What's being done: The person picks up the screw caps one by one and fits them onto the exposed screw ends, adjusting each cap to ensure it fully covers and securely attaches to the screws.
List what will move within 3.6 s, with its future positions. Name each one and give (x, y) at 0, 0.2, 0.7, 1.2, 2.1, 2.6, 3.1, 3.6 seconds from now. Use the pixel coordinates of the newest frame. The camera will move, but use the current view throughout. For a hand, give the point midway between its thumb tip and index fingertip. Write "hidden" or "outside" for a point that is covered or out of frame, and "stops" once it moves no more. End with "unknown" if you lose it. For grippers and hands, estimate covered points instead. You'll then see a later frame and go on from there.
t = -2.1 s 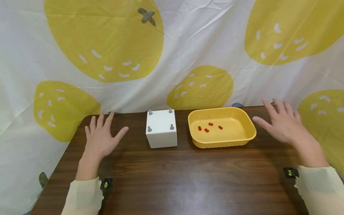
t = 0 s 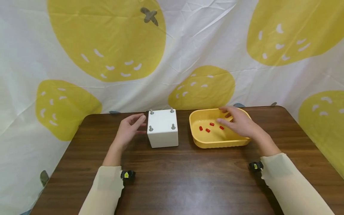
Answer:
small red screw cap: (221, 127) (221, 127) (221, 127) (221, 127) (221, 127) (220, 126) (217, 126) (213, 119)
right hand: (218, 114) (217, 115) (218, 117) (218, 120) (219, 127) (219, 127) (217, 126) (212, 120)

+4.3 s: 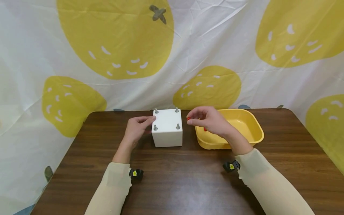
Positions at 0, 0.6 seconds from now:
small red screw cap: (189, 118) (178, 121)
right hand: (189, 120) (179, 123)

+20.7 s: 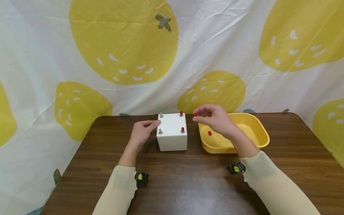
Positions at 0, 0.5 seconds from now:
small red screw cap: (195, 115) (182, 117)
right hand: (194, 117) (181, 119)

